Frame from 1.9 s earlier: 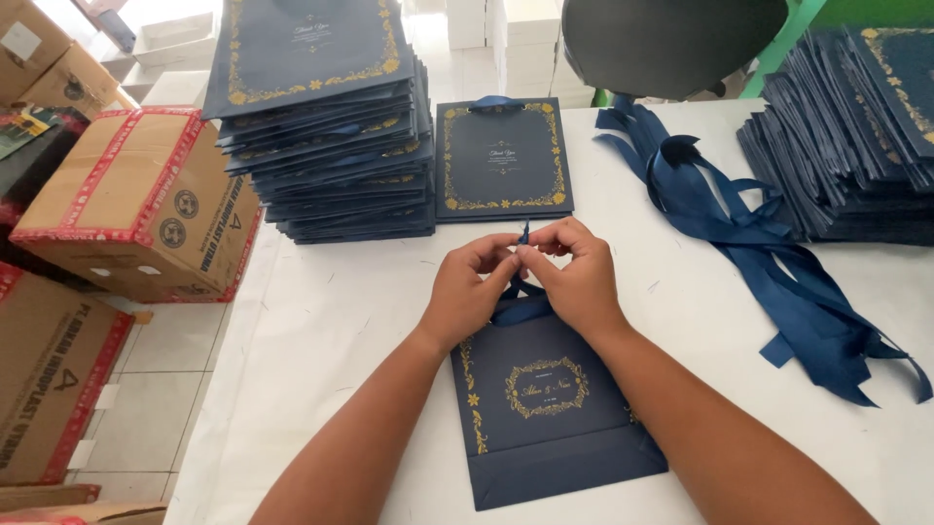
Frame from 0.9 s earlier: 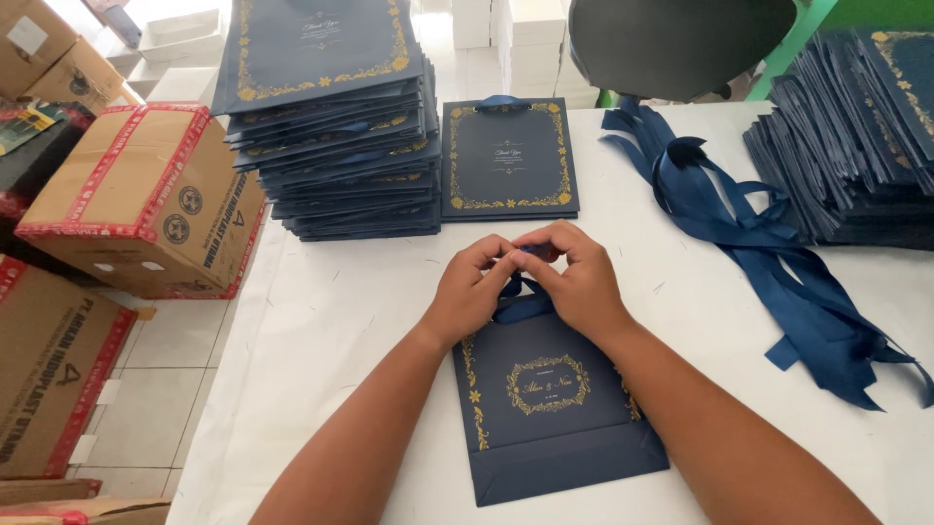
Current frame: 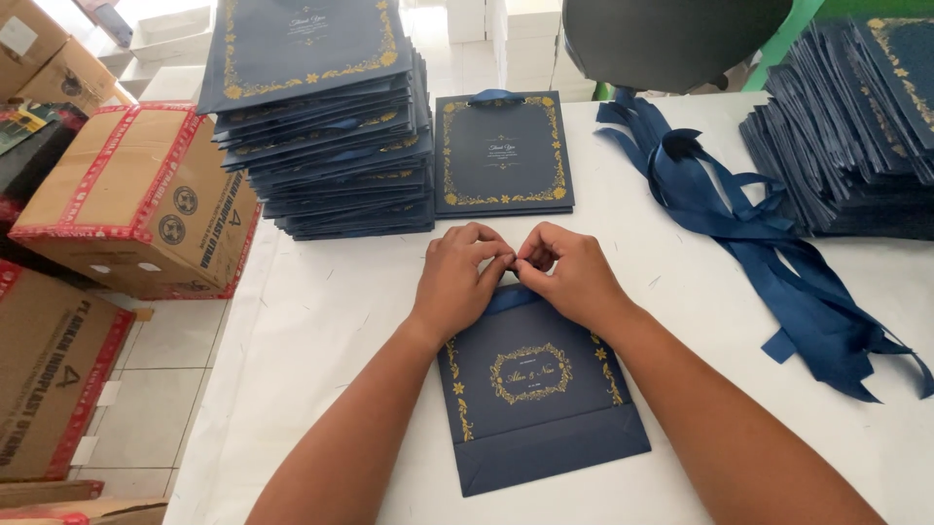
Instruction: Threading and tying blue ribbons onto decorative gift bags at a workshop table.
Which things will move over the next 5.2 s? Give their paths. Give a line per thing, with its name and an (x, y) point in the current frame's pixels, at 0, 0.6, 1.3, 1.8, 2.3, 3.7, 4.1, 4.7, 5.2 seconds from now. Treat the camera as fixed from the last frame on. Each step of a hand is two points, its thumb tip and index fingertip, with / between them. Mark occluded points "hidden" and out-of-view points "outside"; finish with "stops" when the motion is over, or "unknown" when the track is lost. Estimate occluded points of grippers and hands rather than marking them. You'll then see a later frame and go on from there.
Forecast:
navy gift bag with gold border: (536, 386) (536, 385) (535, 384) (539, 378) (655, 452) (651, 465) (642, 458) (632, 437) (643, 451)
blue ribbon handle: (511, 292) (512, 286) (511, 286) (524, 255) (722, 452) (651, 486) (661, 443) (632, 454) (625, 441)
left hand: (509, 255)/(509, 265) (505, 250)/(509, 262) (502, 251)/(504, 256) (500, 251)/(495, 272) (578, 470)/(557, 471) outside/(591, 433) (619, 519)/(641, 502) outside/(573, 398) outside/(576, 450)
right hand: (514, 262)/(524, 263) (516, 252)/(516, 253) (518, 258)/(525, 261) (561, 202)/(561, 197) (903, 386)/outside outside/(709, 514) outside/(685, 469) outside/(734, 499) outside/(665, 510)

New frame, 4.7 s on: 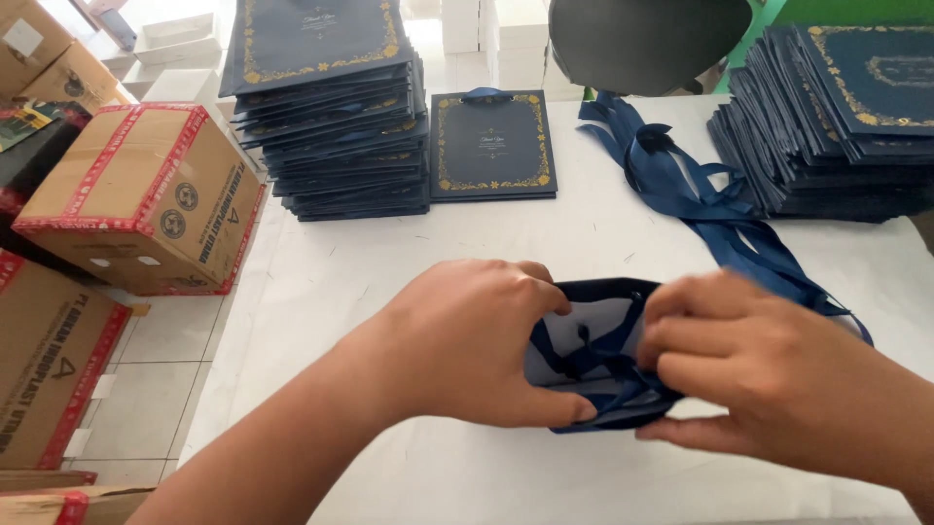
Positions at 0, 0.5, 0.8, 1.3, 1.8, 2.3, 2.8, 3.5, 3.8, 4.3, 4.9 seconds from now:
navy gift bag with gold border: (601, 354) (611, 369) (605, 369) (620, 404) (626, 321) (560, 281) (632, 143) (503, 154) (486, 155) (482, 148) (483, 142)
blue ribbon handle: (601, 367) (596, 362) (590, 347) (618, 392) (612, 338) (535, 218) (522, 116) (496, 92) stops
left hand: (589, 411)/(552, 319) (605, 426)/(553, 357) (593, 427)/(568, 345) (597, 468)/(554, 376) (581, 400)/(581, 318) (491, 238)/(486, 238) (511, 247)/(493, 224) (523, 256)/(540, 260) (519, 257)/(534, 259) (523, 267)/(535, 265) (529, 267)/(541, 265)
right hand: (645, 443)/(682, 393) outside/(631, 423) outside/(621, 410) outside/(697, 422) (652, 416)/(663, 269) (646, 291)/(622, 284) (655, 190)/(671, 166) (459, 123)/(470, 69) (441, 139)/(455, 106) (447, 110)/(455, 99) (443, 136)/(454, 91)

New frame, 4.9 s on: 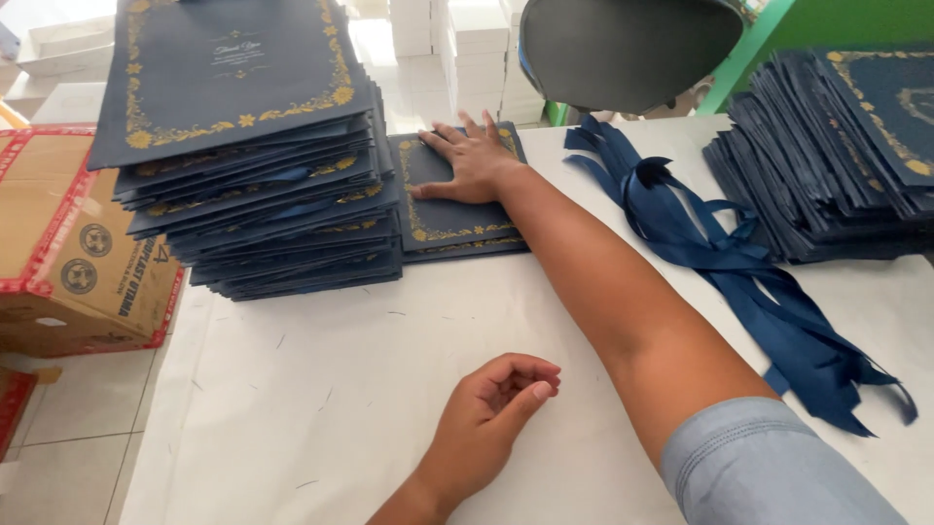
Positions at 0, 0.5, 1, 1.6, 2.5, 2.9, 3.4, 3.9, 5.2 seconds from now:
navy gift bag with gold border: (460, 194) (488, 198) stops
navy gift bag with gold border: (893, 109) (893, 109) (844, 59) (559, 390) (578, 476) stops
blue satin ribbon: hidden hidden hidden hidden (737, 270) (732, 266) (790, 354) (693, 333) (684, 395)
left hand: (547, 386)/(559, 378) (501, 385)/(515, 385) (499, 385)/(515, 386) (591, 495)/(589, 394) (610, 507)/(613, 395) (603, 503)/(602, 398) (627, 522)/(596, 359) (569, 409)/(565, 409) (585, 430)/(589, 416)
right hand: (412, 193)/(419, 131) (696, 91)/outside outside (713, 333)/(660, 302) (745, 274)/(740, 264) (777, 271)/(753, 231) (742, 379)/(780, 340) (762, 308)/(755, 301) (592, 439)/(571, 377)

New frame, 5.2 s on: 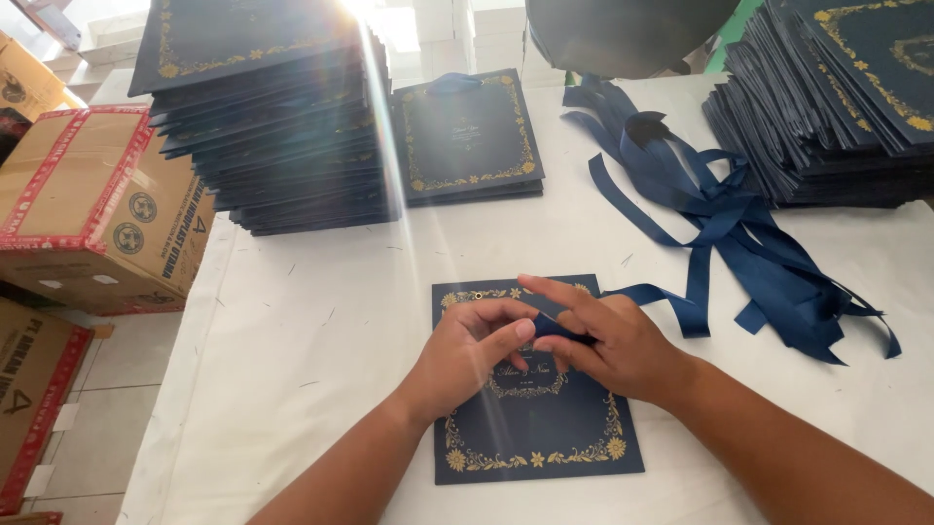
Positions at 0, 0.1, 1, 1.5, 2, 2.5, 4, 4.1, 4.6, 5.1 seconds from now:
blue satin ribbon: (628, 298) (629, 296) (646, 302) (650, 303) (674, 336) (675, 340) (686, 346) stops
left hand: (535, 327)/(544, 321) (551, 342)/(550, 333) (523, 310)/(530, 321) (529, 315)/(527, 308) (528, 312)/(526, 303) (515, 310)/(523, 288) (527, 320)/(528, 317) (533, 322)/(535, 318) (526, 314)/(527, 299) (531, 317)/(531, 312)
right hand: (545, 340)/(527, 283) (538, 350)/(519, 283) (540, 317)/(535, 301) (539, 313)/(532, 297) (540, 310)/(536, 301) (544, 310)/(543, 304) (543, 324)/(544, 326) (546, 320)/(543, 317) (544, 308)/(542, 306) (544, 315)/(540, 313)

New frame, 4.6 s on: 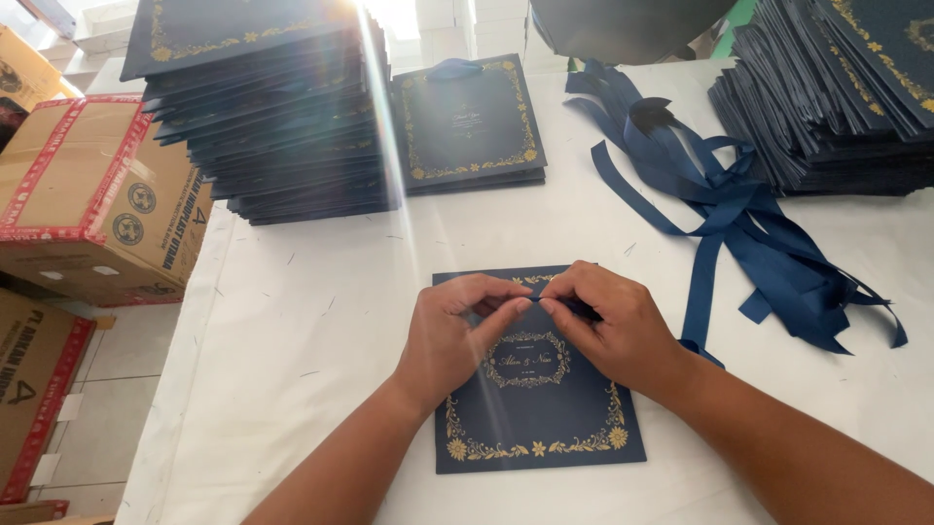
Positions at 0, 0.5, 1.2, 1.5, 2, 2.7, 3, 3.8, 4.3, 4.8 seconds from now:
navy gift bag with gold border: (533, 366) (533, 366) (534, 364) (539, 411) (533, 423) (544, 431) stops
left hand: (528, 304)/(528, 289) (533, 308)/(533, 303) (531, 337)/(526, 277) (523, 357)/(514, 301) (493, 329)/(515, 320) (517, 342)/(525, 324) (521, 339)/(525, 322) stops
right hand: (546, 299)/(544, 297) (545, 306)/(541, 304) (552, 299)/(556, 297) (545, 311)/(554, 314) (531, 329)/(545, 333) (533, 335)/(546, 342) (530, 338)/(541, 346) (536, 329)/(546, 337) (536, 325)/(539, 330) (534, 335)/(543, 338)

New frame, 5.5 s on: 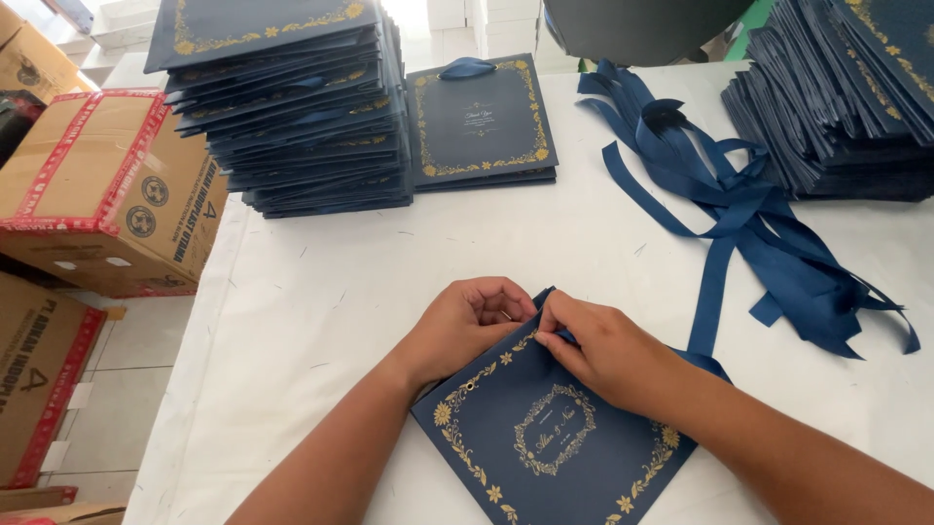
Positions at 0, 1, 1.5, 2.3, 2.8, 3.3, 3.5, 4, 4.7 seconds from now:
navy gift bag with gold border: (555, 426) (555, 428) (565, 432) (563, 432) (553, 418) (551, 416) (548, 418) (599, 437) (602, 442)
blue satin ribbon: (699, 357) (699, 357) (680, 327) (570, 330) (552, 322) (523, 288) (484, 279) (454, 277) (556, 326)
left hand: (534, 334)/(539, 315) (538, 339)/(529, 298) (516, 319)/(510, 279) (501, 333)/(515, 314) (476, 293)/(476, 286) (547, 311)/(535, 302) (510, 271)/(500, 257) (308, 211)/(336, 196) (557, 329)/(528, 359)
right hand: (544, 336)/(553, 339) (538, 338)/(543, 336) (537, 351)/(539, 313) (565, 344)/(548, 296) (553, 359)/(535, 306) (548, 330)/(575, 336) (513, 353)/(520, 322) (548, 336)/(572, 284) (552, 325)/(550, 325)

